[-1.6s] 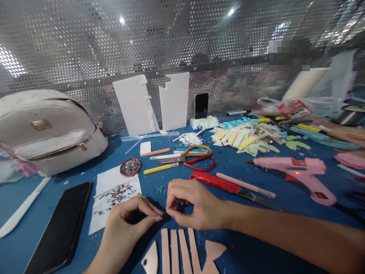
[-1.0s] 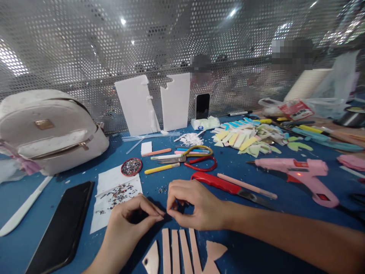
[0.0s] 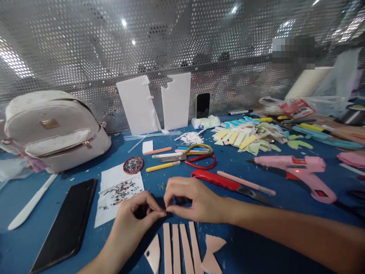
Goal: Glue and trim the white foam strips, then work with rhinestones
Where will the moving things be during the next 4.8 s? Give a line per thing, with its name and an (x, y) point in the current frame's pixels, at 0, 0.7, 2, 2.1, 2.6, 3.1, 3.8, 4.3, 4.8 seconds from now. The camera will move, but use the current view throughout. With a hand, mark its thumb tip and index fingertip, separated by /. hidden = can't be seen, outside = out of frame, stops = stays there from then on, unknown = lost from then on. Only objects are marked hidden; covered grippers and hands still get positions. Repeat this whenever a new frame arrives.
thin clear beading thread: (165, 211) (184, 199) (169, 212) (169, 213) (170, 215) (169, 215) (169, 215) (170, 214) hidden
left hand: (163, 209)/(160, 216) (176, 245)/(178, 269) (162, 210)/(161, 190) (163, 211)/(161, 189) (163, 214)/(163, 191) (164, 215)/(162, 192) (163, 214)/(163, 192) (162, 213)/(162, 192) (162, 213)/(165, 193)
right hand: (169, 207)/(170, 208) (190, 152)/(191, 158) (172, 204)/(171, 210) (172, 204)/(171, 211) (173, 205)/(172, 211) (172, 208)/(171, 213) (172, 206)/(170, 213) (172, 206)/(171, 211) (169, 211)/(168, 213)

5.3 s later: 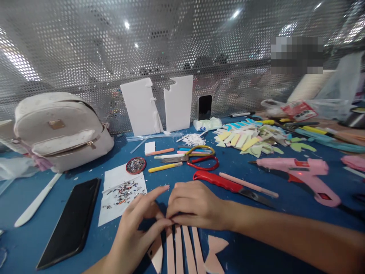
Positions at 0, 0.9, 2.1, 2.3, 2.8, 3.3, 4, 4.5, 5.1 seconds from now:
thin clear beading thread: hidden (183, 199) hidden hidden (181, 205) (177, 195) (171, 198) (172, 193) (168, 200)
left hand: (168, 214)/(167, 186) (175, 235)/(181, 239) (165, 206)/(172, 215) (165, 211)/(172, 217) (177, 259)/(189, 254) (164, 212)/(174, 221) (160, 197)/(166, 204) (160, 199)/(168, 205) (161, 198)/(166, 207)
right hand: (170, 221)/(167, 218) (191, 155)/(190, 160) (172, 213)/(164, 209) (173, 200)/(172, 200) (178, 171)/(173, 176) (180, 167)/(173, 173) (179, 171)/(178, 185) (178, 172)/(173, 180) (167, 199)/(165, 195)

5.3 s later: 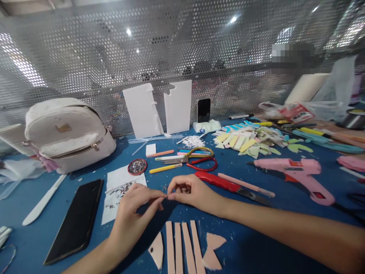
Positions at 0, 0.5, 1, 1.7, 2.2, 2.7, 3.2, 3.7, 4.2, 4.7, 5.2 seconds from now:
thin clear beading thread: (167, 196) (170, 181) (170, 186) (170, 190) (167, 202) stops
left hand: (160, 196)/(169, 198) (158, 184)/(162, 182) (164, 187)/(164, 190) (160, 190)/(161, 188) (157, 198)/(155, 189) (158, 201)/(156, 192) (158, 201)/(156, 192) (158, 201)/(156, 191) (160, 204)/(160, 195) stops
right hand: (165, 197)/(169, 198) (173, 179)/(175, 182) (172, 184)/(174, 187) (174, 189)/(180, 194) (178, 206)/(185, 210) stops

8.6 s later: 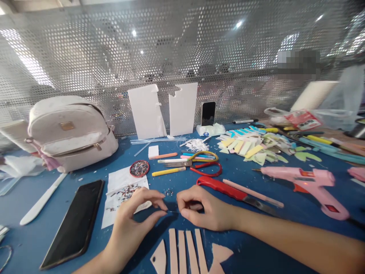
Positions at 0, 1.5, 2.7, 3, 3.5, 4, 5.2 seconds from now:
left hand: (163, 207)/(164, 198) (165, 209)/(167, 201) (161, 206)/(160, 194) (161, 207)/(160, 195) (163, 209)/(161, 195) (165, 209)/(165, 197) (170, 215)/(170, 197)
right hand: (185, 214)/(191, 219) (173, 211)/(172, 211) (181, 213)/(181, 213) (181, 213)/(181, 213) (180, 213)/(181, 213) (178, 215)/(178, 216) (176, 216)/(173, 217)

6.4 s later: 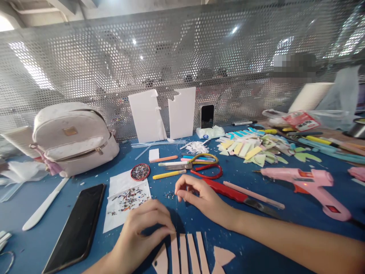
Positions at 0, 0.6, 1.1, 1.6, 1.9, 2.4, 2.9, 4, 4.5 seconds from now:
thin clear beading thread: (177, 212) (183, 212) (185, 208) (171, 211) (171, 213) (173, 215) (173, 218) (175, 225) (175, 225)
left hand: (172, 224)/(177, 233) (182, 252)/(188, 261) (178, 241)/(181, 250) (166, 207)/(167, 213) (167, 209)/(169, 216) (165, 210)/(165, 197) (165, 212)/(164, 199) (168, 220)/(164, 207) (169, 222)/(166, 208)
right hand: (175, 190)/(177, 194) (185, 172)/(183, 177) (187, 171)/(185, 174) (182, 202)/(173, 200) (172, 211)/(175, 214) (181, 215)/(184, 217) (181, 219)/(186, 225) (185, 225)/(188, 232) (184, 226)/(187, 231)

